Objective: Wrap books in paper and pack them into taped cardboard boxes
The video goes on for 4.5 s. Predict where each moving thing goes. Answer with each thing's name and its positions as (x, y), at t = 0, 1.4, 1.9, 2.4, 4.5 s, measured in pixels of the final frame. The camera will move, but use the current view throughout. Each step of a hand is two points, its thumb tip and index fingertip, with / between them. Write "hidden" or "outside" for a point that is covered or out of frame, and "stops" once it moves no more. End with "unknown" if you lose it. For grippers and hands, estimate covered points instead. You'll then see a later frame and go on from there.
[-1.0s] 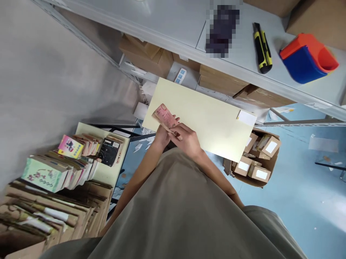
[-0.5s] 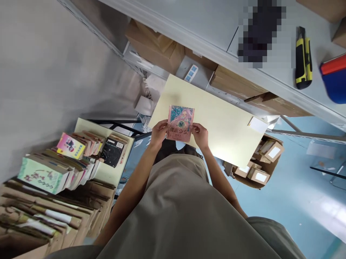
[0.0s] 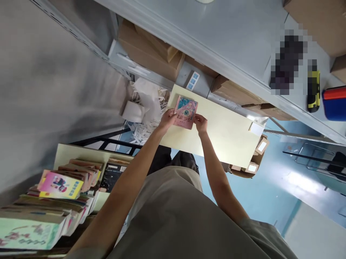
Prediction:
white translucent wrapping sheet: (150, 101) (150, 101) (141, 98) (127, 93) hidden
left hand: (178, 115)/(178, 112) (152, 117)/(152, 117) (152, 122)/(152, 121) unknown
right hand: (192, 117)/(192, 116) (155, 105)/(157, 103) unknown

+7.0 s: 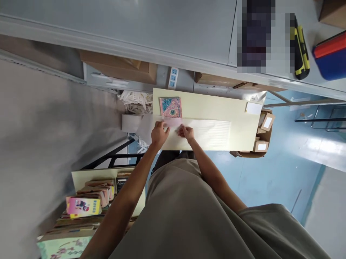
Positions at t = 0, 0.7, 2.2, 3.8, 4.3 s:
small pink book: (171, 112) (178, 98) (204, 131) (209, 129) (211, 130)
white translucent wrapping sheet: (187, 132) (194, 132) (200, 131) (208, 130) (211, 130)
left hand: (168, 127)/(165, 122) (169, 99)/(169, 99) (199, 128)/(196, 128) (205, 133)/(204, 131) (210, 134)/(205, 130)
right hand: (180, 122)/(179, 131) (179, 123)/(178, 130) (223, 132)/(222, 133) (216, 126)/(214, 124) (216, 122)/(217, 123)

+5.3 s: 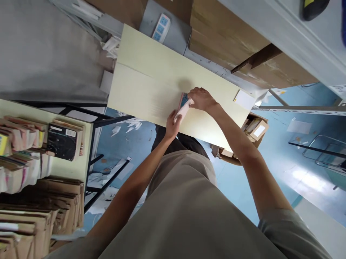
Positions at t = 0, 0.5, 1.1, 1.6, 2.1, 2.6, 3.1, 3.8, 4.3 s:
small pink book: (183, 109) (167, 105) stops
white translucent wrapping sheet: (182, 109) (165, 105) stops
yellow and black utility knife: (315, 7) (315, 7) (315, 7) (315, 7) outside outside (203, 91) (165, 99) (161, 91)
right hand: (185, 107)/(188, 102) (164, 98)/(162, 85) (169, 97)/(162, 88) (180, 101)/(178, 95) outside outside (203, 98)/(206, 87) (161, 103)/(165, 97) (158, 95)/(160, 88)

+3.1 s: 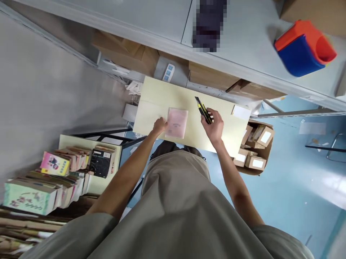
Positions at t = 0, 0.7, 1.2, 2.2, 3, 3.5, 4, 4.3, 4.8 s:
yellow and black utility knife: (204, 111) (174, 119) (170, 114) (169, 115) (168, 113) (168, 113) (166, 120) (164, 130) (166, 141)
left hand: (167, 122)/(168, 121) (159, 118)/(166, 112) (158, 119)/(166, 112) (159, 119)/(167, 111) (158, 118)/(167, 111) (159, 119)/(167, 112) (160, 120)/(168, 112) stops
right hand: (204, 116)/(205, 108) (173, 123)/(175, 118) (169, 118)/(171, 112) (170, 120)/(169, 117) (169, 119)/(169, 114) (169, 118)/(169, 114) (167, 125)/(166, 122) (164, 135)/(164, 133) (166, 146)/(166, 140)

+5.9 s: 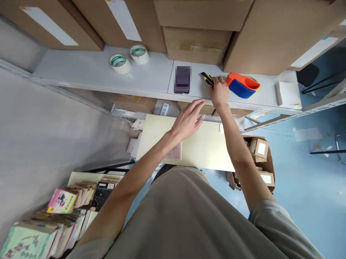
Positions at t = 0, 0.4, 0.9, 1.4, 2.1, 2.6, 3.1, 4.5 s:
small pink book: (174, 150) (175, 147) (175, 147) (173, 147) (176, 134) (177, 138) (173, 138) (172, 142)
white translucent wrapping sheet: (174, 150) (175, 147) (175, 147) (173, 147) (174, 134) (174, 138) (171, 138) (172, 142)
left hand: (203, 115)/(209, 101) (173, 141)/(174, 134) (169, 152)/(169, 150) (171, 151)/(170, 149) (153, 135)/(163, 134) (164, 140)/(165, 142) (169, 141)/(167, 146) (172, 147)/(171, 137)
right hand: (214, 79)/(213, 83) (197, 107)/(195, 105) (181, 150)/(182, 147) (171, 147)/(174, 148) (175, 135)/(177, 133) (179, 135)/(179, 136) (171, 138)/(175, 134) (174, 137)/(171, 140)

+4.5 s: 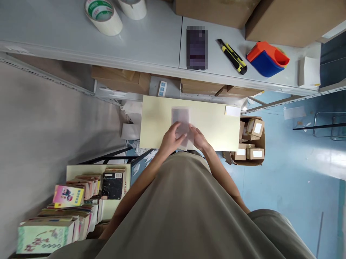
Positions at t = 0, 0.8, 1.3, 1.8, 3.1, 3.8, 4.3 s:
small pink book: (182, 127) (164, 123) (152, 115) (154, 112) (155, 118) stops
white translucent wrapping sheet: (182, 127) (164, 123) (152, 115) (154, 112) (155, 118) stops
left hand: (185, 133)/(181, 122) (154, 129)/(158, 121) (147, 118)/(148, 113) unknown
right hand: (188, 123)/(182, 125) (178, 128)/(177, 125) (159, 122)/(162, 122) (158, 120)/(162, 117) (134, 218)/(136, 205) outside outside

